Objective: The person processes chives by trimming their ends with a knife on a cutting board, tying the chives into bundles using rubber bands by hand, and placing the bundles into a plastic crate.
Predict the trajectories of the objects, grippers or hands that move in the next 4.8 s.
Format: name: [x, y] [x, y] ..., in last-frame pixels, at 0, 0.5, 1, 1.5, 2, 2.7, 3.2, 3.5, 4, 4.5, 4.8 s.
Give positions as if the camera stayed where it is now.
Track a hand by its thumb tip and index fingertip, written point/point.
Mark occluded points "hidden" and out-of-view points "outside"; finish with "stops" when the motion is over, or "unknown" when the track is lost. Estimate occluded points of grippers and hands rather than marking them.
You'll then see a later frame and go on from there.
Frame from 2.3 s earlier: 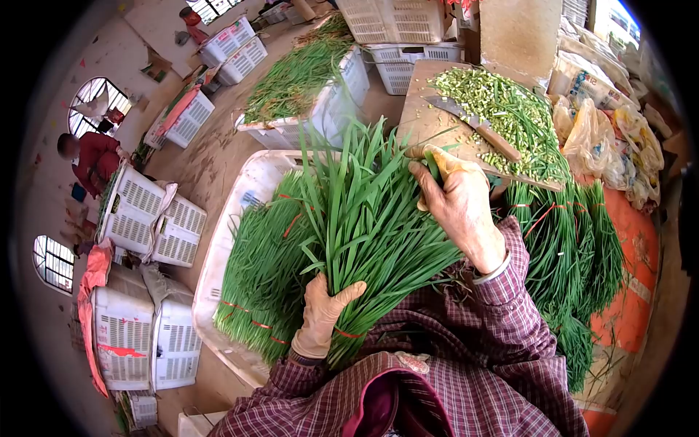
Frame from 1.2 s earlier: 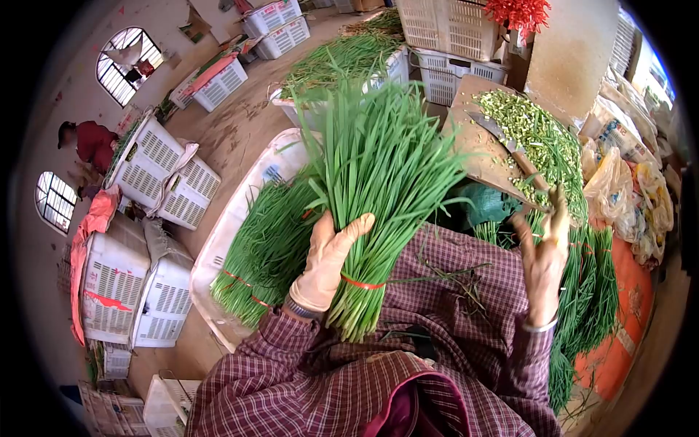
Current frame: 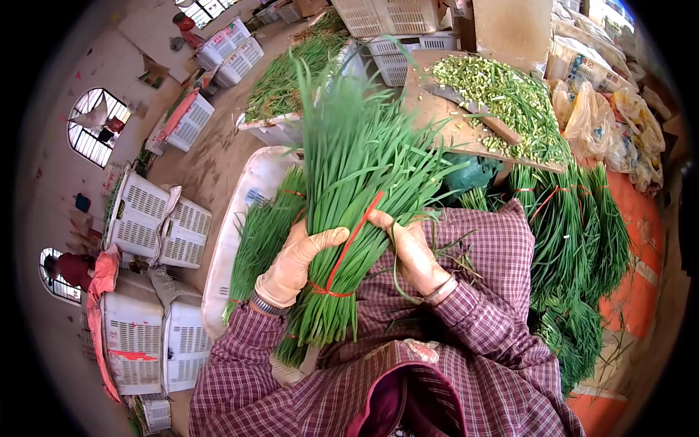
chive bundle tied with a red band: [347, 213] [342, 243] [347, 249] stops
left hand: [345, 236]/[349, 212] [337, 278]/[338, 257] [338, 272]/[340, 255] [337, 271]/[338, 257] [341, 264]/[342, 250] [358, 275]/[345, 253] [349, 270]/[341, 254] stops
right hand: [375, 213]/[378, 199] [510, 173]/[509, 159] [383, 291]/[381, 278] [400, 249]/[396, 242] [378, 275]/[378, 269] [359, 264]/[376, 254] [358, 259]/[376, 250] [365, 256]/[377, 253] [371, 258]/[374, 253] [372, 258]/[370, 249] [370, 262]/[376, 253]

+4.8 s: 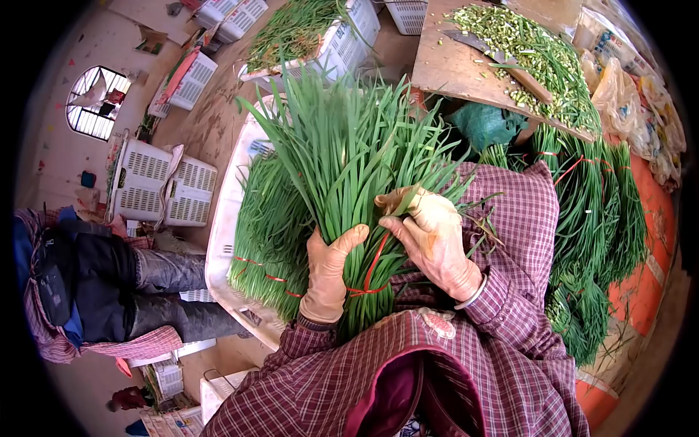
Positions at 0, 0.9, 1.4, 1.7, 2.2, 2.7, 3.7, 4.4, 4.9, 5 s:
chive bundle tied with a red band: [356, 203] [377, 200] [377, 201] [378, 198] [377, 199] [373, 199] [379, 197] [388, 194] stops
left hand: [363, 229]/[351, 210] [379, 232]/[369, 209] [382, 232]/[370, 207] [372, 229]/[367, 209] [364, 221]/[370, 203] [368, 221]/[369, 200] [385, 235]/[369, 209] [372, 235]/[363, 211] [376, 237]/[364, 213] [377, 239]/[365, 214]
right hand: [383, 221]/[391, 210] [451, 159]/[431, 159] [401, 177]/[406, 180] [507, 120]/[481, 113] [419, 177]/[443, 204] [396, 178]/[404, 171] [410, 160]/[410, 168] [471, 155]/[473, 153] [455, 167]/[459, 160] [456, 166]/[459, 158]

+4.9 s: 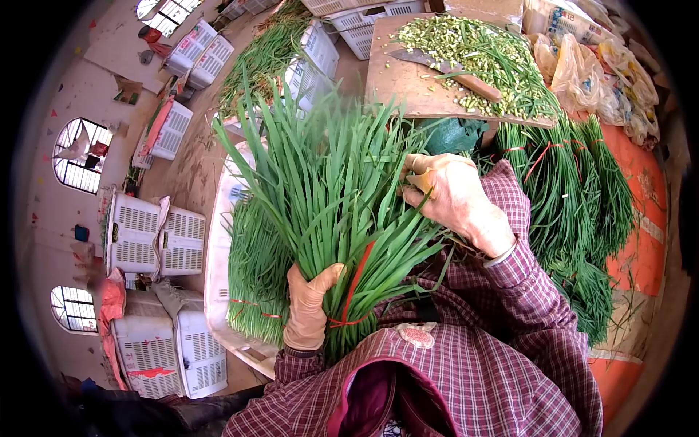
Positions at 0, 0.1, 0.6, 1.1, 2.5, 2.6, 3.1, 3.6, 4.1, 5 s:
chive bundle tied with a red band: [345, 224] [343, 224] [348, 223] [347, 226] [340, 229] [341, 229] [339, 226] [327, 220] [314, 233] [324, 226]
left hand: [341, 265]/[330, 245] [343, 267]/[331, 246] [352, 264]/[340, 242] [353, 264]/[340, 241] [344, 264]/[338, 244] [342, 262]/[339, 244] [344, 266]/[330, 232] [328, 272]/[297, 226] [311, 263]/[318, 238] [320, 263]/[326, 242]
right hand: [403, 189]/[406, 181] [404, 187]/[405, 179] [413, 164]/[417, 154] [387, 186]/[394, 178] [390, 226]/[387, 218] [389, 227]/[387, 219] [385, 238]/[372, 224] [390, 238]/[378, 226] [443, 146]/[434, 109] [340, 242]/[323, 211]

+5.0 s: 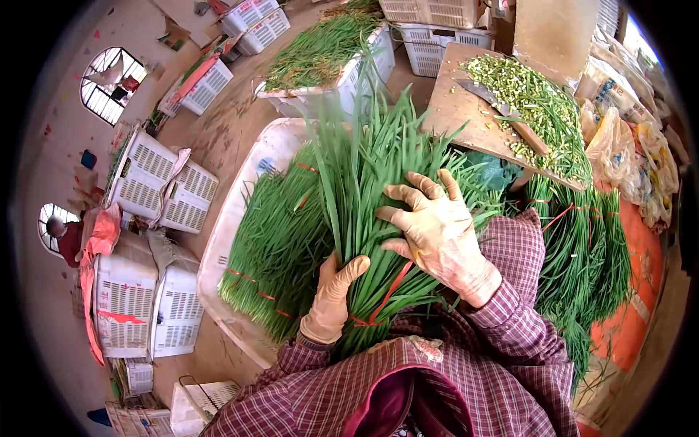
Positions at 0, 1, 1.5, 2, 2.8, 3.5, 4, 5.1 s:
chive bundle tied with a red band: [377, 224] [411, 234] [445, 251] [406, 215] [432, 119] [328, 146] [338, 180] [365, 191]
left hand: [363, 258]/[366, 240] [402, 247]/[400, 221] [430, 266]/[420, 252] [380, 215]/[389, 187] [370, 190]/[347, 131] [339, 139]/[334, 97] [354, 210]/[337, 132] [390, 213]/[420, 156]
right hand: [390, 244]/[386, 210] [455, 233]/[445, 206] [422, 180]/[420, 166] [493, 160]/[514, 94] [435, 156]/[472, 100] [397, 250]/[391, 198] [486, 171]/[497, 124] [452, 187]/[453, 169]

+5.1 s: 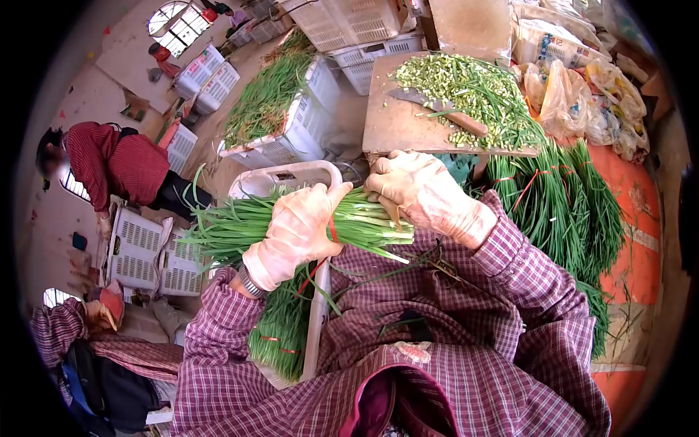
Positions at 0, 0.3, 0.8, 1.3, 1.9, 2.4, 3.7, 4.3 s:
chive bundle tied with a red band: [306, 224] [298, 235] [305, 244] [306, 247] [310, 248] [363, 331] [380, 333] [380, 335]
left hand: [337, 237]/[348, 180] [323, 247]/[326, 197] [328, 257]/[329, 210] [331, 258]/[331, 205] [337, 256]/[338, 206] [398, 346]/[392, 307] [410, 352]/[416, 295] [408, 357]/[416, 295]
right hand: [380, 198]/[376, 182] [438, 177]/[443, 170] [442, 169]/[442, 163] [390, 208]/[402, 202] [366, 228]/[392, 223] [420, 309]/[423, 308] [442, 329]/[459, 316] [440, 329]/[453, 319]

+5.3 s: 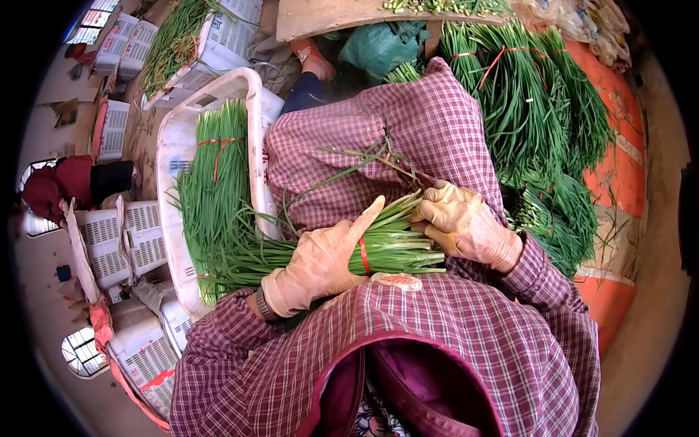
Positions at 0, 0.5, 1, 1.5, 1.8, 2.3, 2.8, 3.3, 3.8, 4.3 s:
chive bundle tied with a red band: [333, 257] [333, 252] [274, 224] [286, 226] [301, 231] [292, 218] stops
left hand: [382, 281]/[378, 198] [352, 278]/[364, 188] [251, 248]/[277, 182] [260, 251]/[312, 186] [272, 258]/[320, 192] [281, 232]/[304, 163] [279, 236]/[304, 165] stops
right hand: [418, 230]/[420, 219] [400, 192]/[402, 187] [557, 49]/[551, 45] [372, 78]/[361, 42] [358, 102]/[353, 97] [366, 89]/[368, 82] [345, 131]/[339, 115] [450, 10]/[457, 10] [343, 132]/[351, 115] outside

